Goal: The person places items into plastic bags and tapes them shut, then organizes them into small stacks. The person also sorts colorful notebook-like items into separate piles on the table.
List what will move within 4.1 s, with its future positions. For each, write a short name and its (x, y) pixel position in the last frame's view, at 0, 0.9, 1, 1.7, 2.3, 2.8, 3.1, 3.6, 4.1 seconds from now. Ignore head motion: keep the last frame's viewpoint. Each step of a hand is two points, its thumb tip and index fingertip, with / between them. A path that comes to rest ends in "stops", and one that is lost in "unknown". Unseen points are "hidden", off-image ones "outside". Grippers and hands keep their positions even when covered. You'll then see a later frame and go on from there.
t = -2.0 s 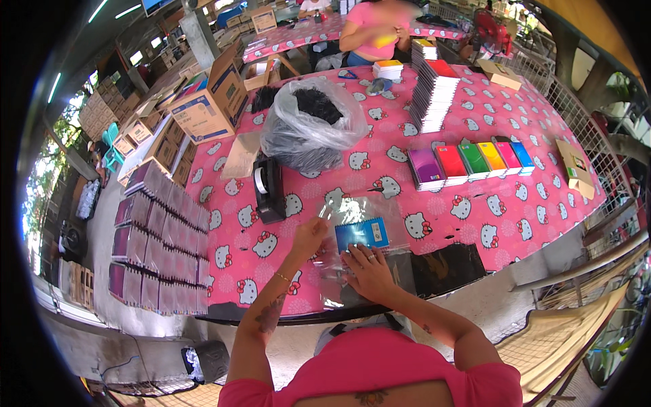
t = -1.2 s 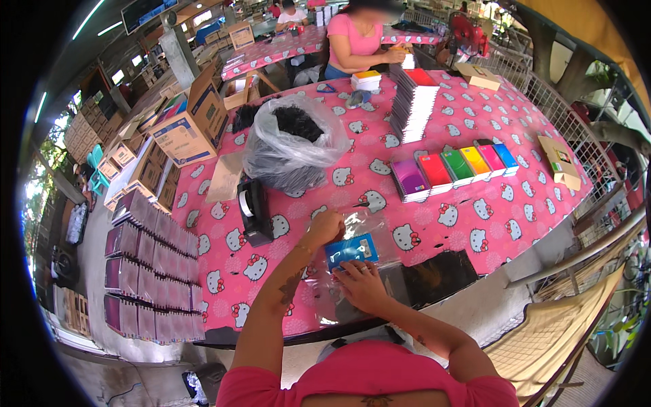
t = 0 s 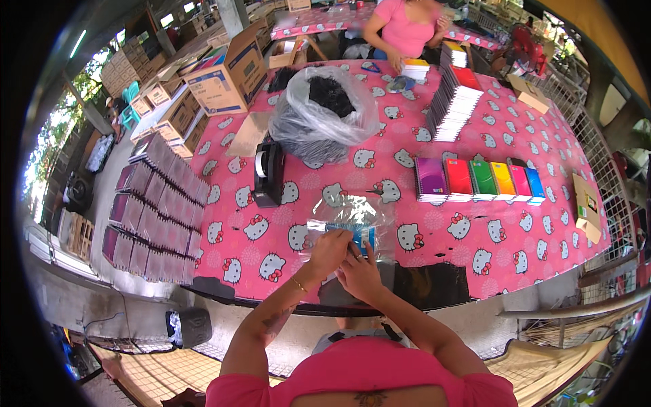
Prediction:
left hand: (346, 243)/(350, 236) (351, 241)/(355, 232) (350, 242)/(353, 235) (348, 244)/(352, 237) (352, 235)/(359, 224) (349, 249)/(353, 240) (347, 247)/(347, 240) (261, 184)/(262, 185) (272, 209)/(273, 212)
right hand: (340, 274)/(339, 256) (363, 196)/(364, 184) (359, 218)/(356, 203) (357, 272)/(356, 250) (355, 266)/(355, 247) (358, 258)/(360, 237) (359, 257)/(359, 237) (359, 259)/(360, 242) (359, 260)/(361, 243)

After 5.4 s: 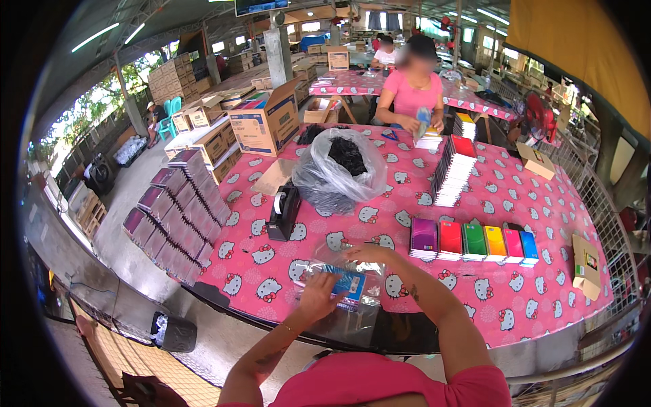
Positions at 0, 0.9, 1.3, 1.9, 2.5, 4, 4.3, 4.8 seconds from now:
bundle of spiral notebooks with blue and purple covers: (344, 285) (341, 281) (333, 279) (322, 281) (315, 285) (335, 283) stops
clear plastic wrapping sheet: (343, 284) (342, 273) (333, 271) (320, 275) (313, 279) (336, 274) stops
left hand: (343, 298)/(340, 280) (330, 294)/(326, 269) (273, 225)/(271, 226) (269, 237)/(270, 238) (308, 265)/(311, 266) (331, 270)/(335, 262) (329, 280)/(332, 264) (334, 273)/(332, 265)
right hand: (341, 264)/(342, 266) (346, 291)/(353, 263) (327, 290)/(326, 274) (314, 283)/(317, 268) (315, 278)/(321, 268) (336, 266)/(335, 257) (338, 282)/(336, 267) (338, 278)/(339, 264)

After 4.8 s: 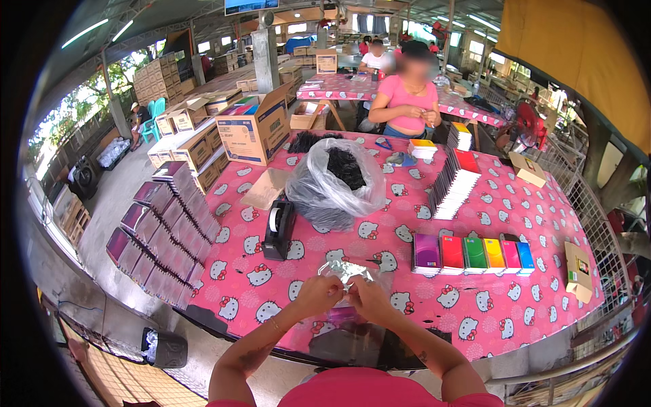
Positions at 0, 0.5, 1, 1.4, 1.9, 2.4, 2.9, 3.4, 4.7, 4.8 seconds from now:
bundle of spiral notebooks with blue and purple covers: (346, 303) (345, 299) (346, 299) (345, 302) (343, 302) (361, 298) (351, 311) (346, 312) (348, 318) (349, 317)
clear plastic wrapping sheet: (346, 295) (344, 292) (346, 293) (344, 296) (343, 296) (360, 295) (350, 305) (341, 308) (349, 311) (350, 311)
left hand: (344, 294)/(341, 286) (318, 268)/(311, 258) (268, 249)/(270, 252) (317, 272)/(311, 268) (340, 284)/(341, 283) (359, 308)/(346, 282) (332, 299)/(333, 285) (278, 240)/(275, 242) (349, 302)/(354, 299) (352, 302)/(357, 298)
right hand: (348, 300)/(349, 286) (349, 293)/(351, 281) (351, 292)/(352, 282) (351, 290)/(354, 278) (348, 291)/(353, 274) (351, 318)/(340, 318) (361, 307)/(361, 293) (337, 316)/(340, 302) (357, 332)/(357, 312) (357, 332)/(356, 312)

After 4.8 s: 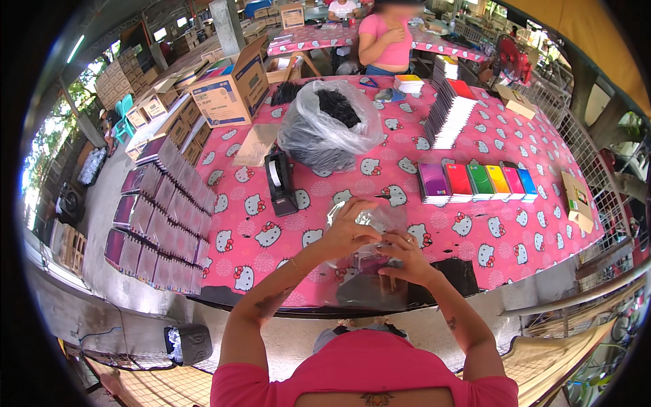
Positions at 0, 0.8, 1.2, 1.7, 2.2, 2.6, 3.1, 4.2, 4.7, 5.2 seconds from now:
bundle of spiral notebooks with blue and purple covers: (372, 258) (367, 253) (370, 253) (370, 249) (371, 249) (375, 250) (374, 253) (367, 247) (370, 245) (364, 245)
left hand: (373, 240)/(378, 235) (350, 239)/(360, 232) (362, 238)/(367, 234) (361, 228)/(349, 205) (365, 228)/(362, 216) (370, 250)/(375, 236) (362, 258)/(366, 238) (274, 195)/(274, 197) (352, 226)/(345, 220) (344, 235)/(347, 226)
right hand: (382, 273)/(377, 251) (360, 261)/(358, 241) (377, 270)/(371, 246) (376, 240)/(371, 228) (365, 235)/(363, 230) (364, 233)/(357, 224) (375, 252)/(368, 244) (371, 240)/(372, 226) (373, 239)/(375, 223) (380, 238)/(382, 219)

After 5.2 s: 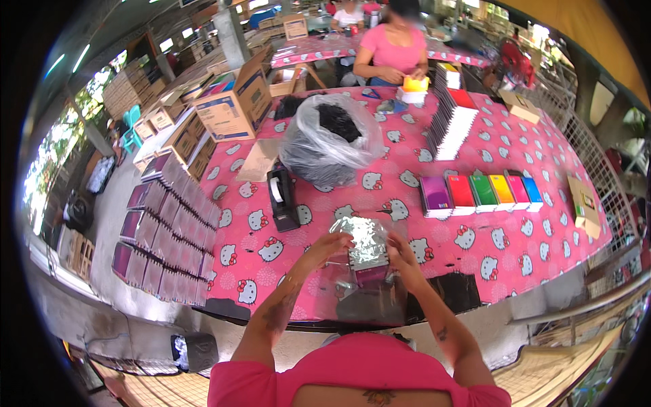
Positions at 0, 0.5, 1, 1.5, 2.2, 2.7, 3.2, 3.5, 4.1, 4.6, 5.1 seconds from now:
bundle of spiral notebooks with blue and purple covers: (368, 260) (260, 262) (230, 244) stops
clear plastic wrapping sheet: (368, 256) (260, 262) (230, 244) stops
blue spiral notebook: hidden (534, 192) (534, 192) (547, 190) (563, 222) (563, 222) (563, 222) (563, 222) hidden hidden hidden
yellow spiral notebook: hidden (504, 191) (504, 191) (512, 189) (542, 237) (542, 237) hidden hidden hidden hidden hidden
pink spiral notebook: hidden (520, 192) (520, 192) (520, 192) (525, 193) (513, 246) (517, 259) (517, 259) hidden hidden hidden
red spiral notebook: hidden (464, 193) (464, 193) (464, 193) (464, 193) (513, 206) (519, 254) (521, 245) (521, 245) (521, 245) hidden
yellow spiral notebook: hidden hidden hidden hidden (530, 189) (530, 189) (530, 189) (532, 189) (565, 222) (565, 222) hidden
green spiral notebook: hidden (485, 193) (485, 193) (485, 193) (485, 193) (485, 193) (485, 193) (487, 192) (499, 262) (499, 262) (485, 277)
blue spiral notebook: hidden hidden hidden hidden (548, 192) (548, 192) (548, 192) (548, 192) (548, 192) (522, 243) (518, 243)
red spiral notebook: hidden hidden hidden hidden hidden hidden (470, 195) (470, 195) (470, 195) (471, 196) (501, 256)
left hand: (349, 249)/(353, 240) (269, 264)/(250, 246) (319, 218)/(308, 207) (501, 214)/(502, 200) (485, 217)/(483, 207) (497, 196)/(495, 189) (507, 236)/(496, 238) (490, 207)/(490, 197) (501, 232)/(490, 231) (466, 213)/(467, 201) (493, 254)/(484, 243)
right hand: (384, 254)/(387, 235) (367, 266)/(367, 253) (474, 244)/(482, 232) (535, 217)/(536, 206) (522, 211)/(521, 202) (510, 267)/(511, 261) (514, 248)/(514, 238) (503, 214)/(503, 201) (523, 229)/(520, 214) (516, 260)/(514, 250) (510, 260)/(508, 249)

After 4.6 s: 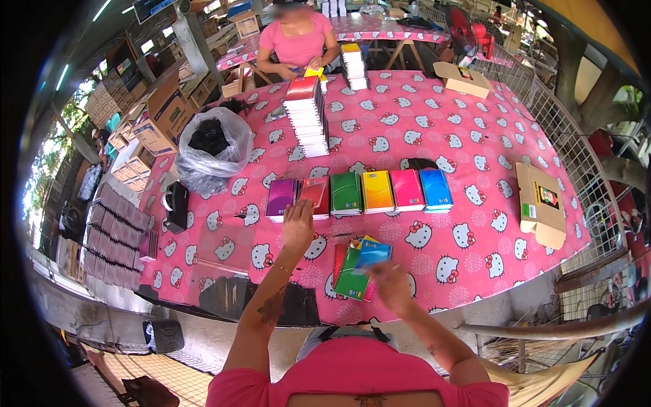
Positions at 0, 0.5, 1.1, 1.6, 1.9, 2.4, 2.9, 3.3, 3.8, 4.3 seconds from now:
green spiral notebook: (352, 276) (342, 289) (338, 283) hidden hidden hidden hidden hidden hidden hidden
red spiral notebook: (314, 197) (359, 269) (359, 269) (361, 272) hidden hidden hidden hidden hidden hidden
purple spiral notebook: (281, 197) (281, 197) (282, 194) (353, 252) (366, 264) (305, 286) hidden hidden hidden hidden
stack of assorted spiral notebooks: hidden hidden hidden hidden hidden hidden (221, 280) (223, 278) (222, 276) (207, 260)
left hand: (314, 215)/(314, 202) (345, 265)/(337, 250) (297, 211)/(291, 192) (350, 266)/(348, 257) (352, 262)/(347, 248) (291, 307)/(289, 283) (227, 297)/(217, 272) (228, 294)/(215, 270) (227, 290)/(209, 262) (201, 253)/(205, 255)
right hand: (386, 275)/(378, 263) (381, 272)/(392, 257) (377, 276)/(385, 260) (381, 275)/(385, 264) (376, 265)/(378, 260) (319, 274)/(317, 274) (219, 296)/(228, 261) (220, 293)/(226, 263) (230, 292)/(233, 264) (251, 277)/(253, 242)

